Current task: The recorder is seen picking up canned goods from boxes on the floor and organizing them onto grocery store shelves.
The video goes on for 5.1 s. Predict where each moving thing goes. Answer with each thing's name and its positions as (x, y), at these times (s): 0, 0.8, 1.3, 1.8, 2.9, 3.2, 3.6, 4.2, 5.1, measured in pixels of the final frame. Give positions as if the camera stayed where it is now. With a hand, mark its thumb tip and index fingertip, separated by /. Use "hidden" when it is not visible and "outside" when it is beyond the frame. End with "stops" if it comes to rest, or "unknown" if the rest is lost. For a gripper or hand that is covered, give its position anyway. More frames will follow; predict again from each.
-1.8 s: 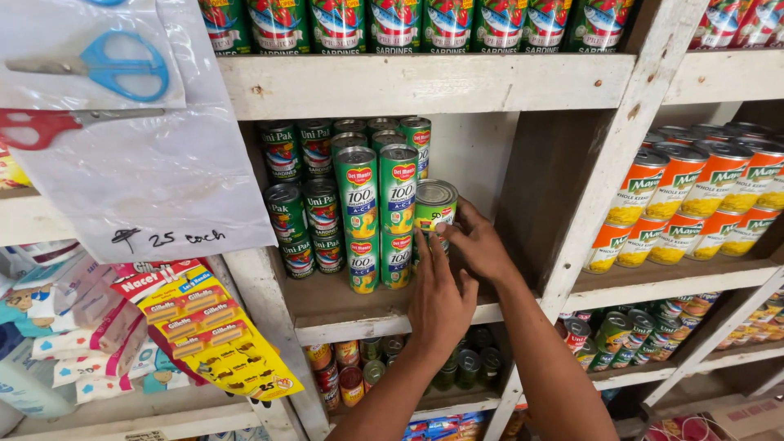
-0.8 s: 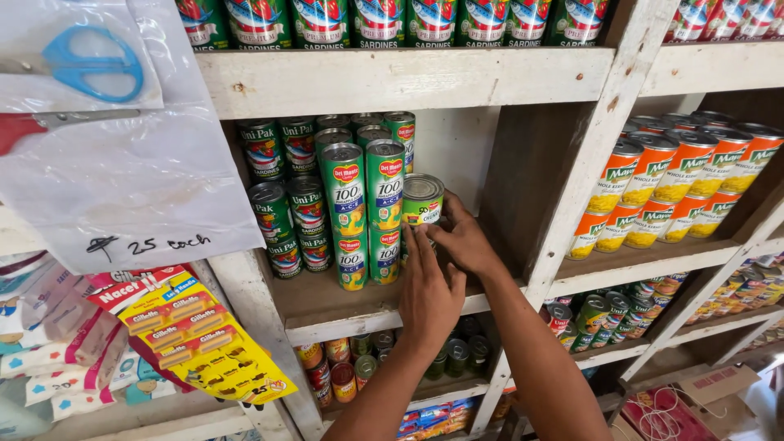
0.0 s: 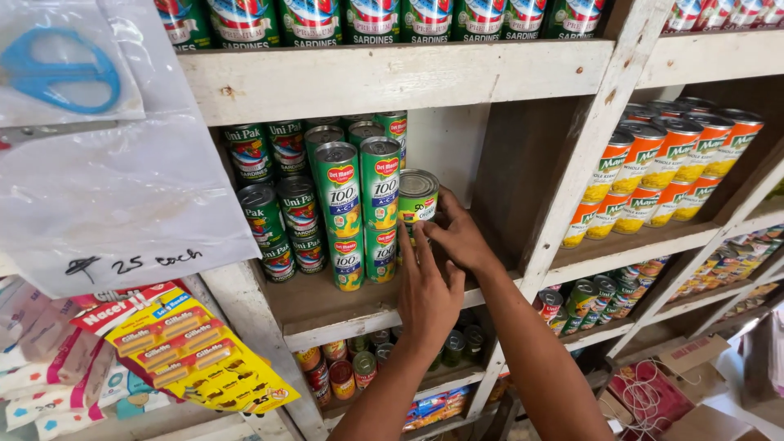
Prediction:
left hand: (450, 262)/(415, 222) (443, 271)/(419, 233) (433, 277)/(418, 245) (432, 283)/(423, 254) outside outside outside outside outside
right hand: (421, 225)/(424, 187) outside unknown

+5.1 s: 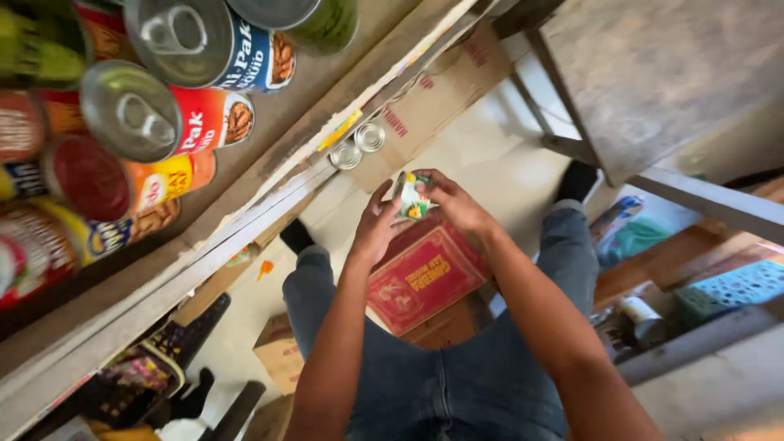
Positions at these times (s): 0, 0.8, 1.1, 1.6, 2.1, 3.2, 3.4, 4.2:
short green Del Monte can: (413, 196) (409, 223) (403, 211) (487, 207) hidden hidden hidden hidden
left hand: (394, 200)/(387, 182) (397, 245)/(382, 221) (421, 288)/(354, 216) unknown
right hand: (424, 183)/(416, 179) (422, 233)/(428, 188) (439, 245)/(425, 191) unknown

